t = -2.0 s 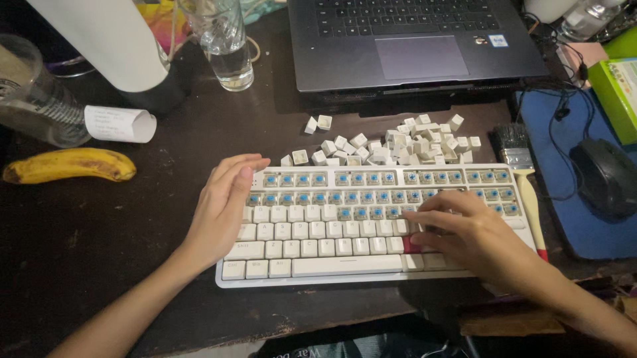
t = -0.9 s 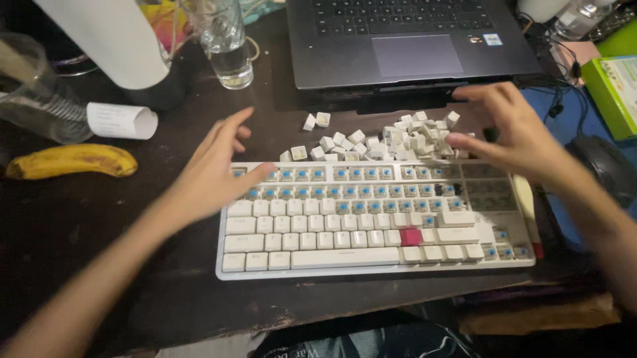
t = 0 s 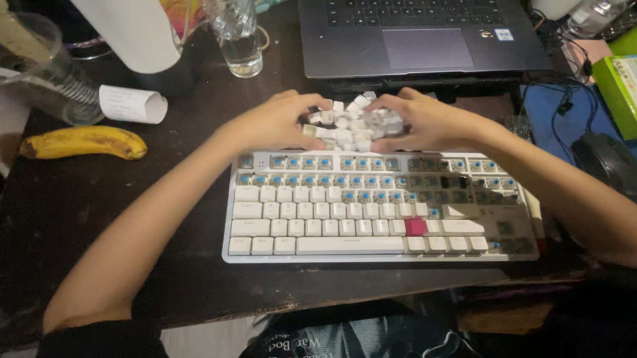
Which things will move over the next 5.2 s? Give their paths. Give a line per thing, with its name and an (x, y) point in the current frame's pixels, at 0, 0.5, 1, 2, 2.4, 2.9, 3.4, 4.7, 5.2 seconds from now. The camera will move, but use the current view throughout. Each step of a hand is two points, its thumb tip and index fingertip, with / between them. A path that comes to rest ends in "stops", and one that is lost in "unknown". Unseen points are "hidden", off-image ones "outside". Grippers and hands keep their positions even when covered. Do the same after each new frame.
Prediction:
pile of white keycaps: (352, 123) (261, 128) (246, 126) (245, 119) stops
small white keycap: hidden (421, 101) (418, 98) (414, 93) (380, 109) hidden hidden hidden hidden
left hand: (321, 151)/(329, 108) (236, 145)/(240, 119) (226, 130)/(222, 102) (332, 125)/(345, 113) (300, 116)/(310, 111) (218, 168)/(217, 161) (226, 204)/(219, 168) (213, 156)/(226, 147) (214, 169)/(235, 164)
right hand: (372, 153)/(369, 113) (285, 149)/(273, 113) (335, 111)/(313, 101) (431, 116)/(413, 92) (400, 133)/(374, 112) (371, 146)/(363, 139) (320, 145)/(298, 121) (486, 154)/(479, 144) (505, 153)/(483, 148)

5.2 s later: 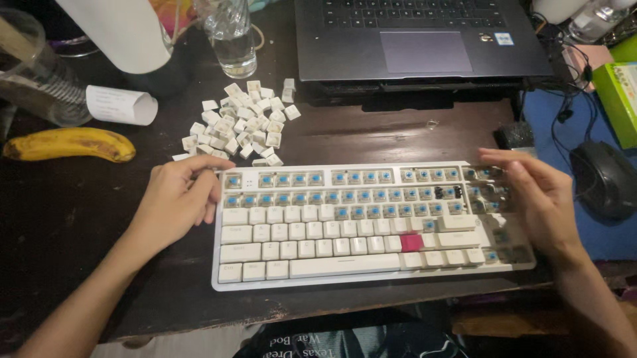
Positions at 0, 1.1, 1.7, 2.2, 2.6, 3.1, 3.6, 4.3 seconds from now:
white mechanical keyboard: (372, 223) (371, 227) (387, 219) stops
left hand: (210, 178)/(232, 172) (216, 177)/(225, 169) (253, 161)/(258, 157) (254, 173)/(263, 168) (251, 173)/(260, 171) (243, 172)/(252, 170) (264, 169)/(270, 168) (292, 177)/(297, 168)
right hand: (514, 165)/(490, 158) (504, 155)/(484, 154) (462, 196)/(453, 184) (423, 235)/(413, 211) (423, 238)/(411, 212) (423, 227)/(412, 209) (447, 251)/(433, 222) (465, 234)/(450, 211)

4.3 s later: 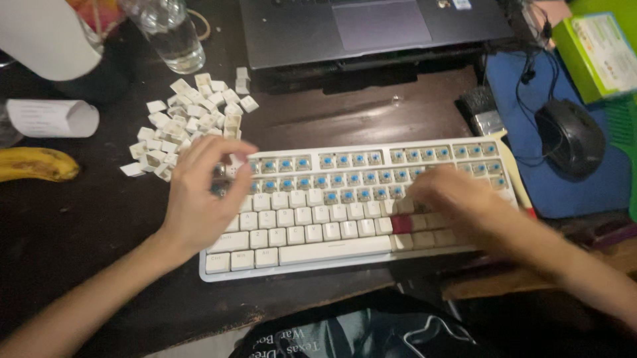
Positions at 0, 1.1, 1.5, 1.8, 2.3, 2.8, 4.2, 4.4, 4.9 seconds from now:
white letter keycap: (315, 197) (315, 197) (315, 197) (315, 197) (315, 197) (315, 197) (317, 193) (321, 160) (260, 163)
left hand: (251, 170)/(255, 159) (432, 201)/(435, 179) (430, 200)/(438, 172) (428, 200)/(438, 173) (437, 204)/(459, 167) (215, 189)/(217, 164) (249, 190)/(257, 175) (250, 196)/(253, 172) (251, 179)/(253, 156)
right hand: (435, 207)/(418, 186) (467, 204)/(462, 182) (470, 204)/(464, 180) (465, 201)/(464, 181) (468, 209)/(464, 181) (328, 214)/(314, 187) (316, 206)/(319, 187) (323, 179)/(324, 160) (267, 172)/(254, 134)

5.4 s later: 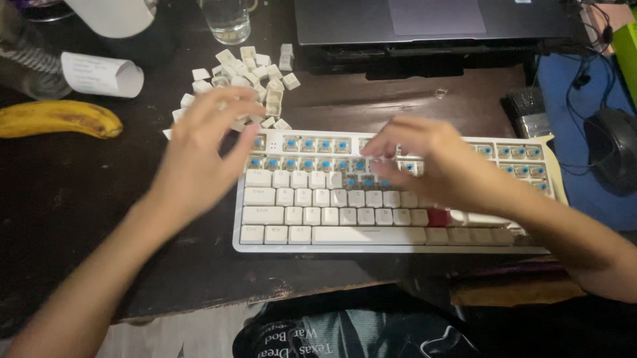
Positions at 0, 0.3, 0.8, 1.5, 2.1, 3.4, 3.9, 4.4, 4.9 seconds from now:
white letter keycap: (334, 180) (334, 180) (331, 182) (306, 101) (291, 112) stops
white letter keycap: (317, 180) (317, 180) (317, 180) (317, 180) (317, 180) (315, 180) (318, 179) (316, 172) (229, 86)
left hand: (256, 135)/(262, 117) (304, 182)/(311, 157) (294, 169)/(308, 156) (273, 156)/(284, 146) (274, 160)/(290, 151) (288, 179)/(300, 161) (312, 197)/(312, 175) (307, 185)/(313, 165) (232, 96)/(227, 72)
right hand: (371, 173)/(365, 159) (340, 200)/(334, 169) (339, 195)/(330, 173) (301, 113)/(302, 98) (343, 144)/(332, 129) (315, 195)/(322, 172) (324, 197)/(325, 175) (326, 193)/(326, 169) (350, 159)/(341, 124)

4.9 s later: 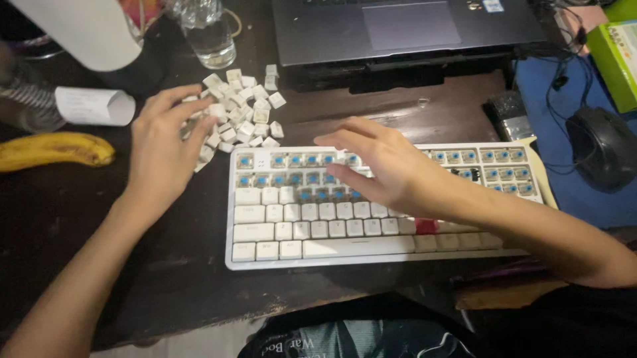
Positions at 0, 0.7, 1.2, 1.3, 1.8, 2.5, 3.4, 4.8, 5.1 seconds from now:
white letter keycap: (287, 194) (287, 194) (290, 197) (288, 195) (283, 187) (224, 135) hidden hidden hidden
white letter keycap: (270, 195) (270, 195) (270, 195) (270, 195) (270, 195) (270, 195) (271, 194) (202, 127) hidden
left hand: (217, 120)/(211, 98) (278, 211)/(284, 185) (285, 207)/(286, 191) (282, 205)/(286, 185) (275, 197)/(283, 180) (232, 154)/(231, 133) (266, 204)/(268, 190) (206, 134)/(199, 112) (223, 164)/(224, 134)
right hand: (331, 174)/(322, 141) (303, 210)/(298, 187) (300, 209)/(300, 190) (298, 207)/(300, 191) (294, 203)/(297, 182) (298, 185)/(294, 175) (280, 209)/(285, 193) (300, 187)/(293, 171) (305, 187)/(295, 175)

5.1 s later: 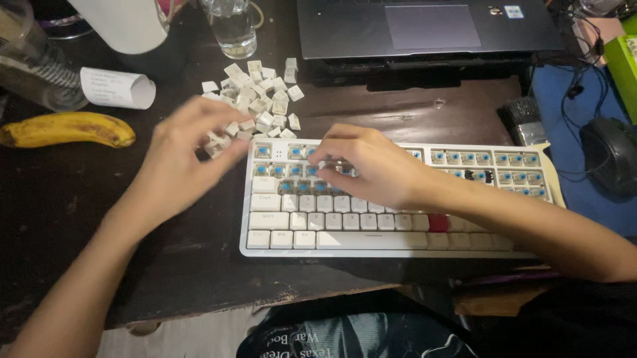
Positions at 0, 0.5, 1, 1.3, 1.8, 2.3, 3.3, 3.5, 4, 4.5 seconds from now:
white Tab keycap: (265, 184) (265, 186) (263, 184) (254, 168) (227, 117) hidden hidden hidden hidden hidden
left hand: (243, 149)/(246, 119) (253, 197)/(259, 175) (251, 192)/(253, 175) (242, 177)/(245, 155) (228, 126)/(225, 96) (289, 190)/(295, 159) (286, 186)/(303, 169) (285, 184)/(302, 169) (402, 223)/(400, 192) (486, 225)/(473, 199)
right hand: (322, 176)/(313, 164) (273, 205)/(273, 182) (270, 196)/(274, 178) (267, 181)/(259, 155) (331, 164)/(322, 142) (575, 171)/(575, 158) (486, 222)/(473, 191) (488, 222)/(480, 196) (493, 223)/(486, 196) (501, 222)/(496, 191)

